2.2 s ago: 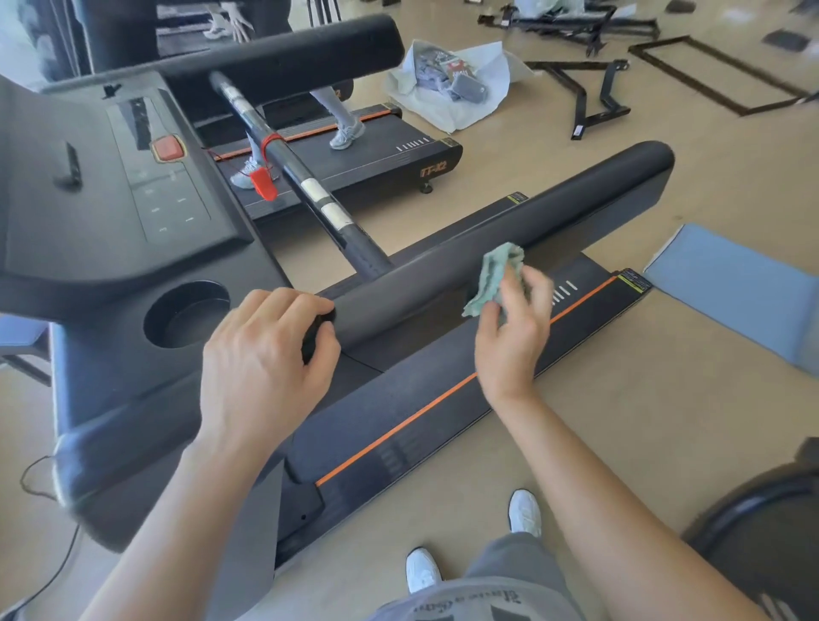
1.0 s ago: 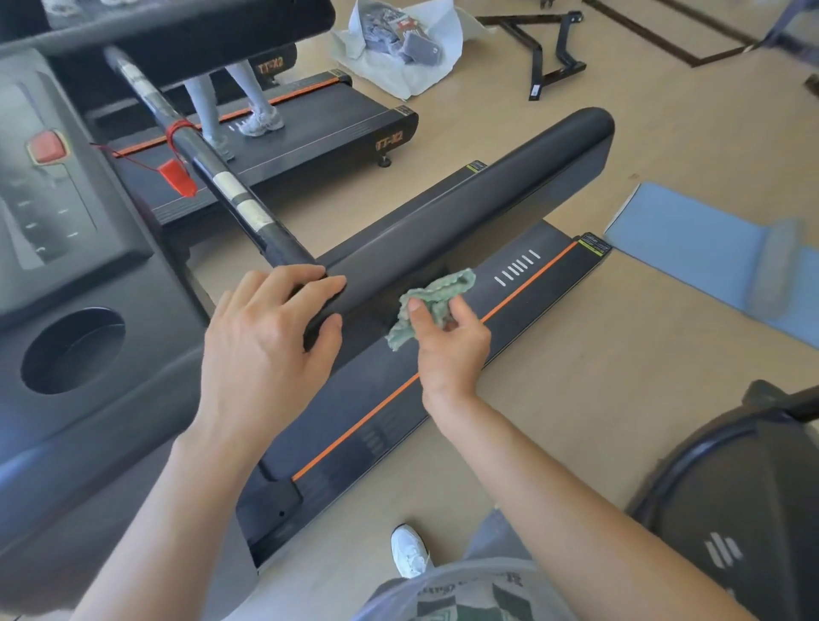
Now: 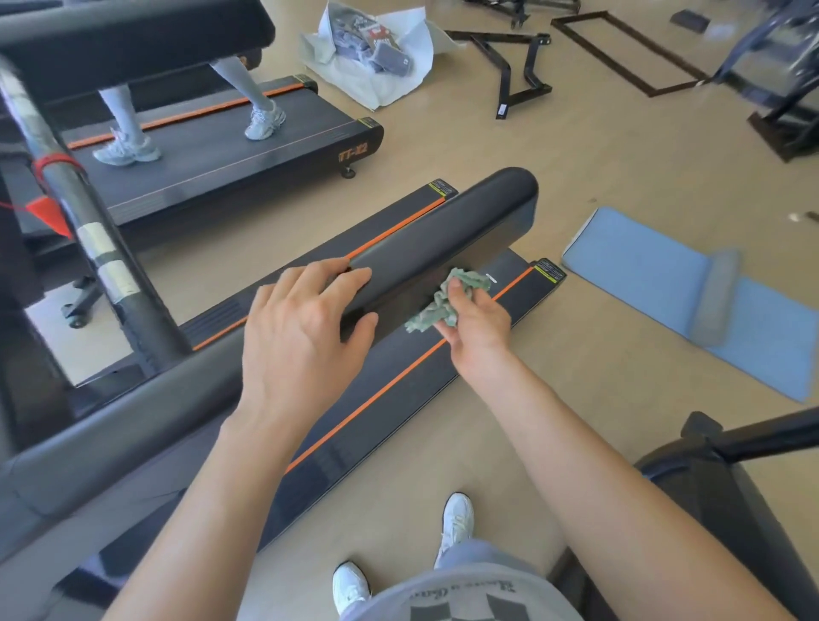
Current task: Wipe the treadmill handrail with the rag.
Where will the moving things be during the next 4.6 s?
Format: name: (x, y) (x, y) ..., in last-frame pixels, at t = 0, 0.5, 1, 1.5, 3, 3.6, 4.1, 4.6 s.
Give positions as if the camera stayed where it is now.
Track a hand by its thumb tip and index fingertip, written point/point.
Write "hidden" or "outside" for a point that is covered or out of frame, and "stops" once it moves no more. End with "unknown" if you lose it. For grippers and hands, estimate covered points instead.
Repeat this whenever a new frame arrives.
green rag: (447, 298) (475, 263) (538, 201) (535, 193) (483, 196) (472, 201) (499, 186) (522, 204)
left hand: (359, 313)/(354, 274) (418, 269)/(398, 232) (469, 239)/(449, 209) (528, 189)/(510, 167) (496, 167)/(468, 183) (481, 174)/(445, 177) (480, 176)/(445, 185) (546, 216)/(526, 220)
right hand: (447, 284)/(447, 280) (452, 282)/(456, 268) (534, 209)/(521, 204) (537, 186)/(530, 201) (484, 191)/(473, 199) (480, 197)/(471, 204) (505, 187)/(498, 184) (521, 198)/(516, 197)

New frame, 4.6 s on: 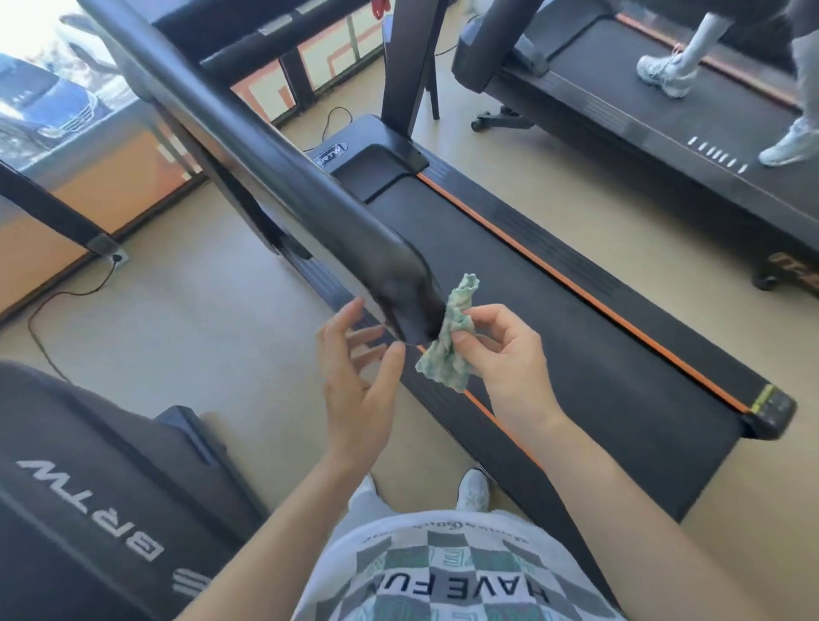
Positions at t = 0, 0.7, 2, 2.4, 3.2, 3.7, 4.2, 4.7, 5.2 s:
green rag: (449, 335) (364, 387) (330, 287) (294, 246) (203, 160) (155, 115) (179, 135) (251, 210) (329, 290)
left hand: (396, 345)/(369, 304) (343, 368)/(354, 374) (280, 223)/(310, 251) (243, 180)/(297, 211) (166, 113)/(184, 136) (128, 78)/(171, 108) (154, 95)/(164, 114) (218, 166)/(237, 179) (299, 244)/(293, 247)
right hand: (457, 333)/(459, 326) (390, 391)/(389, 384) (418, 325)/(381, 284) (338, 286)/(319, 255) (207, 191)/(222, 168) (144, 131)/(159, 115) (175, 156)/(193, 139) (250, 230)/(270, 210) (335, 309)/(350, 296)

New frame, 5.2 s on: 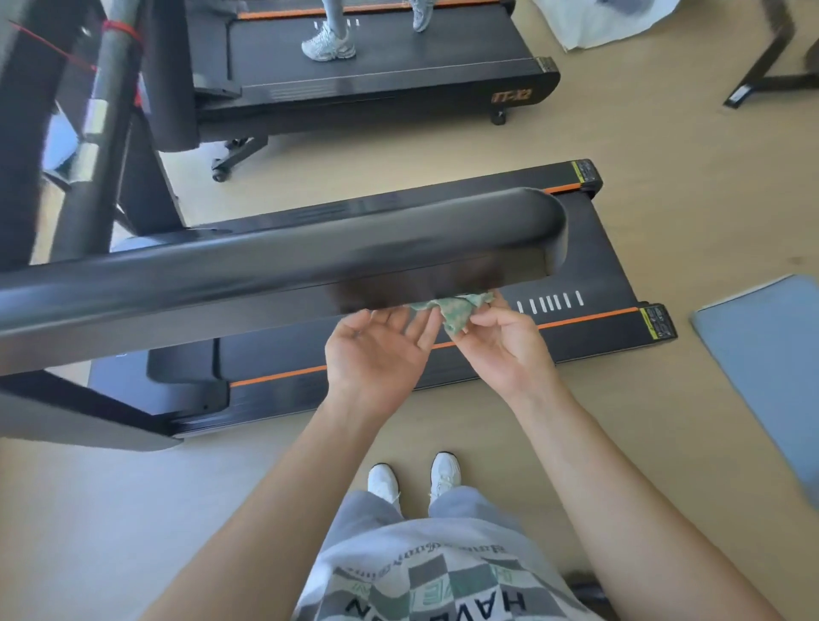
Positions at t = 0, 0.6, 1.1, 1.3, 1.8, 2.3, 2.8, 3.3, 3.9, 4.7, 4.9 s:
green rag: (456, 310) (505, 301) (357, 331) (265, 345) (34, 390) outside (56, 375) (62, 376) (309, 330) (571, 270) (576, 242)
left hand: (381, 311)/(382, 318) (410, 301)/(437, 305) (240, 342)/(287, 331) (151, 358)/(195, 343) outside outside (38, 380)/(6, 385) (11, 371)/(40, 366) (275, 341)/(255, 343) (521, 329)/(513, 303) (497, 280)/(517, 259)
right hand: (465, 323)/(479, 292) (515, 321)/(522, 271) (378, 350)/(377, 316) (293, 362)/(287, 327) (61, 407)/(47, 376) (13, 381)/(3, 375) (64, 367)/(75, 358) (81, 362)/(86, 358) (336, 322)/(341, 322) (577, 265)/(574, 247) (582, 243)/(566, 226)

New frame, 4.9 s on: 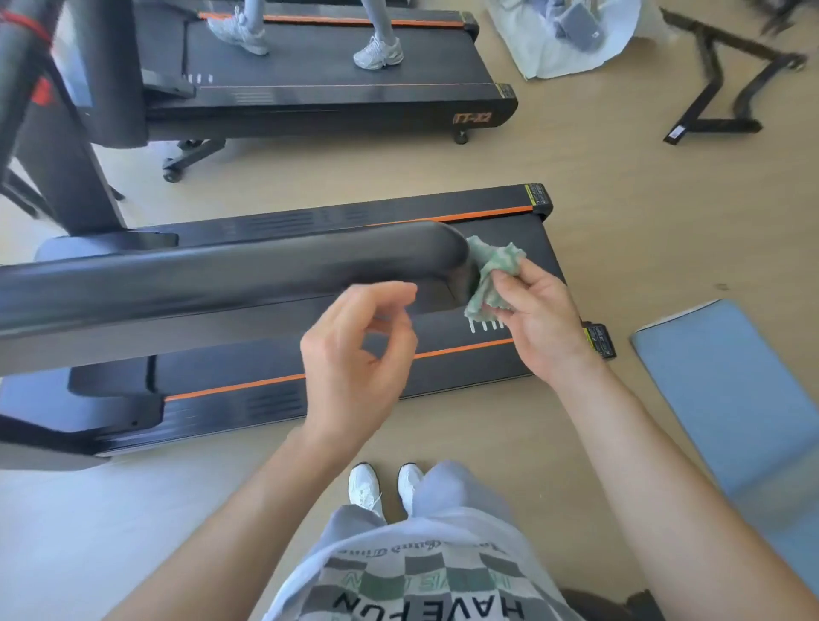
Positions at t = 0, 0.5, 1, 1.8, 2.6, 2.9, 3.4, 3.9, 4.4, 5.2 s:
green rag: (489, 274) (454, 236) (447, 238) (305, 250) (337, 239) (397, 236) (331, 241) (303, 249) (266, 251) (155, 265)
left hand: (391, 315)/(411, 294) (439, 237)/(416, 236) (397, 205)/(396, 219) (316, 217)/(219, 243) (299, 245)/(243, 301) (295, 243)/(246, 307) (293, 236)/(244, 300) (293, 236)/(244, 300) (260, 261)/(235, 307) (128, 285)/(143, 349)
right hand: (493, 275)/(481, 257) (464, 249)/(439, 233) (460, 243)/(431, 231) (331, 252)/(287, 256) (359, 238)/(313, 252) (417, 230)/(371, 249) (349, 232)/(307, 252) (316, 245)/(274, 264) (278, 246)/(232, 267) (159, 255)/(124, 288)

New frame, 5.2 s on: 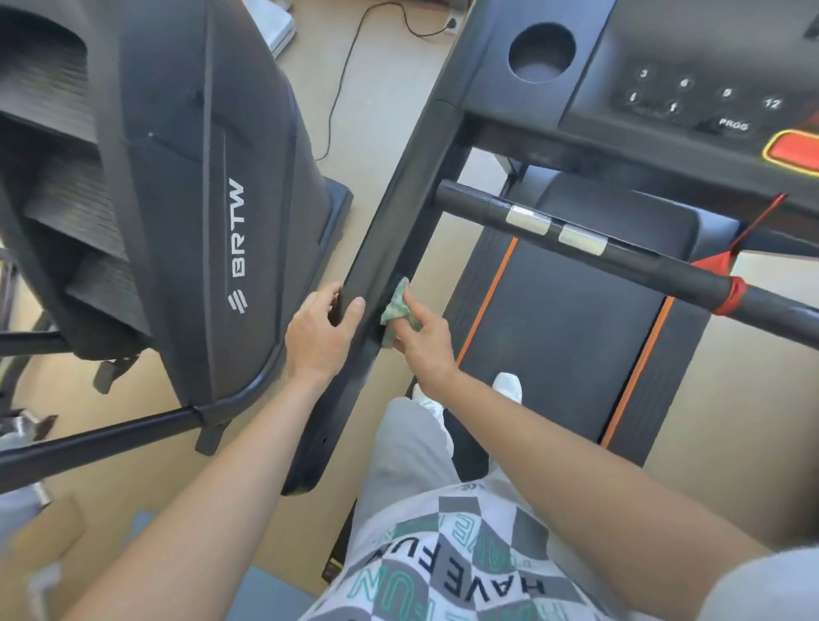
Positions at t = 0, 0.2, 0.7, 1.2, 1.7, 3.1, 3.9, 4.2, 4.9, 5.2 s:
green rag: (397, 309) (385, 337) (410, 279) (423, 234) (409, 279) (561, 223) (632, 270) (639, 278) (482, 209) (492, 214)
left hand: (355, 297)/(338, 286) (355, 299)/(339, 289) (356, 297)/(341, 291) (357, 298)/(340, 291) (358, 298)/(341, 289) (521, 179)/(536, 155) (615, 281)/(625, 238) (621, 286)/(644, 237) (477, 254)/(480, 240) (462, 208)/(480, 202)
right hand: (390, 315)/(400, 285) (391, 344)/(390, 315) (409, 283)/(414, 258) (424, 239)/(434, 211) (409, 286)/(402, 266) (622, 200)/(634, 164) (654, 301)/(660, 259) (643, 304)/(667, 262) (507, 205)/(503, 190) (482, 190)/(466, 196)

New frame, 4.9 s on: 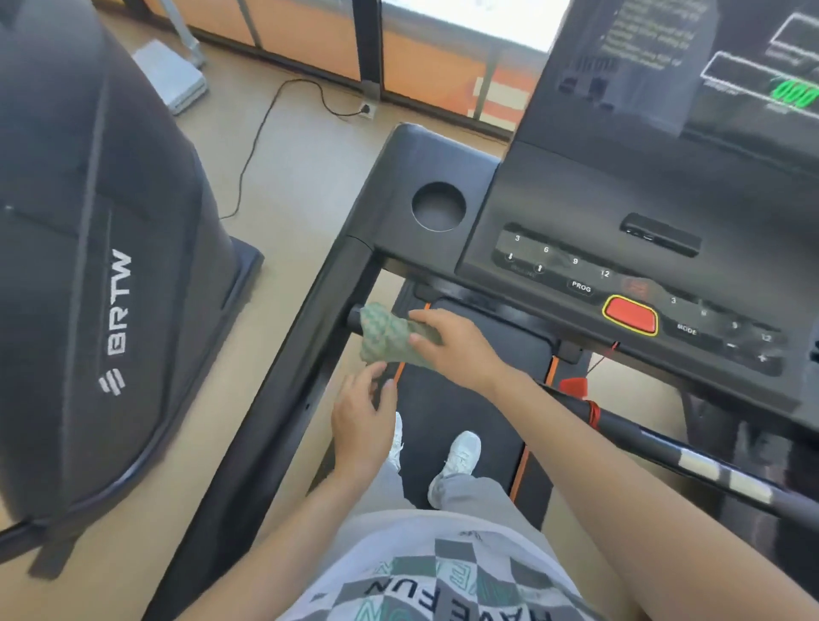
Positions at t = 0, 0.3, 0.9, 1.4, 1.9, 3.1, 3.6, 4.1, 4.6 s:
green rag: (390, 337) (400, 341) (396, 343) (389, 339) (401, 345) (514, 393) (445, 363) (514, 389) (553, 408)
left hand: (386, 382)/(389, 367) (372, 334)/(389, 326) (381, 343)/(393, 338) (369, 335)/(378, 331) (390, 350)/(402, 344) (510, 405)/(525, 405) (414, 365)/(427, 368) (502, 394)/(523, 364) (549, 408)/(579, 385)
right hand: (413, 337)/(410, 318) (390, 320)/(376, 324) (392, 335)/(384, 327) (369, 313)/(362, 322) (414, 346)/(407, 326) (546, 413)/(537, 373) (476, 380)/(464, 349) (534, 413)/(532, 385) (565, 421)/(567, 413)

